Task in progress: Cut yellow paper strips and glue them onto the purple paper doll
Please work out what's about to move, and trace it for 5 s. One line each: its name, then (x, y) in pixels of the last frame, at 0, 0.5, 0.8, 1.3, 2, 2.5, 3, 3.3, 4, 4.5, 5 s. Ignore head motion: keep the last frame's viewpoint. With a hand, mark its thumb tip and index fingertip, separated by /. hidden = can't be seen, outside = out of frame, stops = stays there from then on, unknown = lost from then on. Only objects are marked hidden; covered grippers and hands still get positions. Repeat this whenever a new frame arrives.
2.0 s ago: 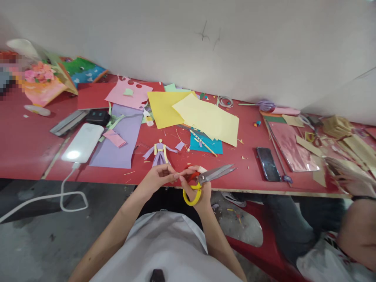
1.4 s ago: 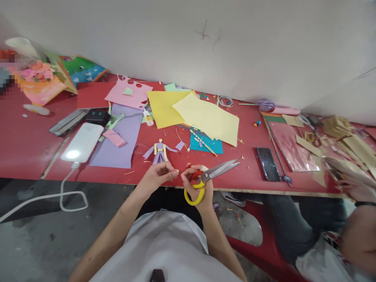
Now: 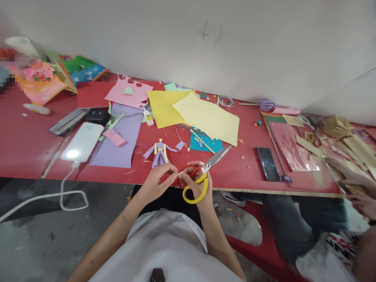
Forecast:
yellow and red handled scissors: (204, 169) (205, 169) (205, 171) (205, 175) (190, 194) (183, 198) stops
small pale yellow paper piece: (180, 174) (182, 171) (181, 172) (181, 173) (176, 165) stops
left hand: (176, 172)/(176, 178) (181, 174)/(180, 172) (182, 173)/(178, 175) (181, 174)/(178, 175) (176, 167)/(176, 164) (175, 170)/(176, 166) (176, 171)/(177, 165) (175, 171)/(176, 166) stops
right hand: (183, 174)/(192, 165) (185, 171)/(193, 164) (185, 173)/(193, 166) (184, 176)/(194, 168) (180, 204)/(177, 191) (173, 211)/(173, 196) (172, 209)/(173, 196) (173, 208)/(173, 196) (172, 200)/(174, 196) stops

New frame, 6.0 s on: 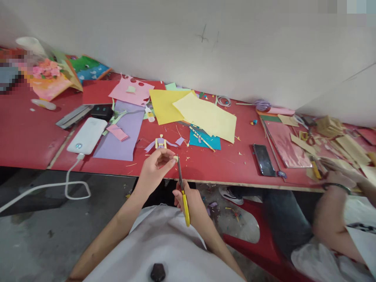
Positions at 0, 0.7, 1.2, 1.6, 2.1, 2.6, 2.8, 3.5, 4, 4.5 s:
yellow and red handled scissors: (182, 190) (183, 190) (182, 190) (182, 190) (181, 189) (181, 185) (196, 182) (206, 167) (182, 182) (179, 184)
small pale yellow paper piece: (176, 157) (178, 157) (177, 156) (175, 156) (175, 154) (177, 160) (183, 167) (177, 165) (177, 160) (176, 159)
left hand: (176, 159)/(173, 155) (178, 158)/(175, 157) (175, 156)/(174, 156) (175, 156)/(171, 153) (173, 155)/(168, 153) (179, 161)/(174, 159) (183, 165)/(178, 164) (177, 164)/(175, 162) (177, 161)/(173, 159) (176, 159)/(173, 159)
right hand: (171, 188)/(175, 189) (172, 189)/(173, 189) (172, 189)/(174, 190) (172, 189)/(173, 189) (171, 191)/(173, 190) (171, 190)/(180, 184) (182, 177)/(193, 176) (194, 163)/(204, 164) (170, 189)/(173, 182) (165, 189)/(170, 184)

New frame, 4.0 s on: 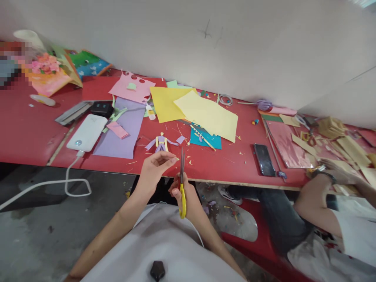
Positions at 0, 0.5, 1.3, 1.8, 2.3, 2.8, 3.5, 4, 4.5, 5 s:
left hand: (178, 159)/(174, 158) (176, 158)/(173, 157) (177, 159)/(177, 157) (176, 159)/(172, 158) (176, 161)/(167, 160) (174, 161)/(166, 160) (175, 162)/(169, 161) (176, 162)/(171, 160) stops
right hand: (170, 187)/(173, 181) (165, 187)/(171, 182) (169, 185)/(171, 184) (165, 191)/(173, 185) (164, 192)/(174, 186) (165, 192)/(176, 186) (169, 188)/(178, 186) (170, 191)/(178, 185) stops

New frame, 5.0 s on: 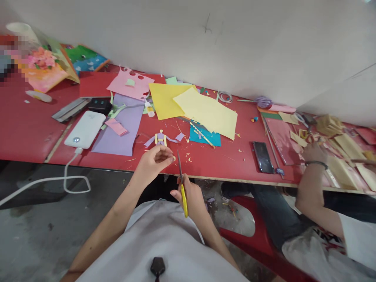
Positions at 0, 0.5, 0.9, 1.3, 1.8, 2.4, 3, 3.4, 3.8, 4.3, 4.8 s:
yellow and red handled scissors: (182, 181) (180, 183) (181, 183) (181, 183) (182, 181) (204, 170) (204, 169) (192, 175) (186, 185) (183, 183) (183, 183)
small pale yellow paper piece: (174, 158) (173, 158) (171, 159) (170, 159) (171, 159) (182, 165) (181, 166) (178, 159) (181, 156) stops
left hand: (176, 159)/(170, 155) (174, 159)/(170, 153) (172, 160)/(170, 153) (171, 160)/(169, 154) (172, 160)/(169, 152) (182, 165)/(179, 164) (180, 166)/(179, 167) (178, 161)/(176, 160) (182, 157)/(179, 160) (183, 158)/(178, 164) (182, 158)/(177, 164)
right hand: (168, 188)/(176, 183) (166, 188)/(178, 183) (167, 188)/(180, 183) (168, 188)/(181, 184) (173, 183)/(181, 184) (182, 169)/(195, 168) (183, 168)/(195, 167) (189, 180)/(182, 176) (175, 195)/(176, 182) (171, 189)/(176, 183) (170, 187)/(176, 183)

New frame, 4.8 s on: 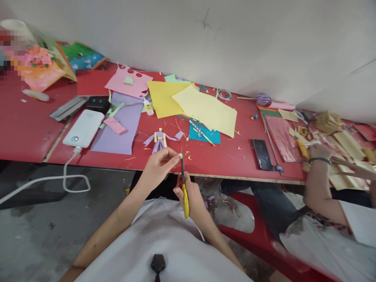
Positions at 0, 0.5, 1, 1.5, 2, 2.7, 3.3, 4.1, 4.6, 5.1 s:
right hand: (170, 185)/(176, 181) (170, 186)/(175, 181) (171, 185)/(175, 180) (171, 185)/(175, 180) (170, 187)/(175, 183) (171, 189)/(176, 182) (171, 189)/(176, 183) (168, 187)/(178, 182) (171, 189)/(173, 183) (174, 192)/(173, 188)

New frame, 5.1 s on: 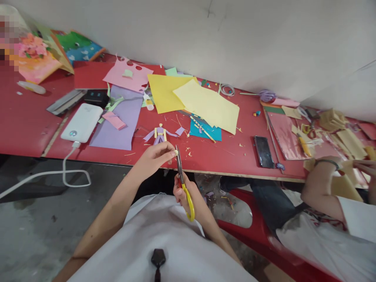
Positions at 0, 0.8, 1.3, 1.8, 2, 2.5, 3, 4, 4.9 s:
yellow and red handled scissors: (182, 182) (182, 182) (182, 183) (182, 183) (182, 183) (182, 183) (181, 182) (185, 181) (209, 164)
small pale yellow paper piece: (176, 153) (174, 153) (173, 153) (173, 154) (173, 154) (173, 154) (173, 154) (172, 148) (181, 158)
left hand: (178, 152)/(173, 157) (176, 152)/(171, 157) (175, 152)/(171, 157) (176, 153)/(170, 158) (175, 153)/(170, 158) (176, 153)/(170, 158) (176, 153)/(170, 158) (174, 148)/(170, 155) (181, 159)/(178, 163)
right hand: (174, 188)/(173, 184) (174, 191)/(173, 186) (174, 191)/(173, 188) (174, 191)/(174, 188) (173, 190)/(174, 188) (172, 187)/(174, 188) (172, 186)/(175, 187) (174, 189)/(177, 181) (184, 159)/(200, 160)

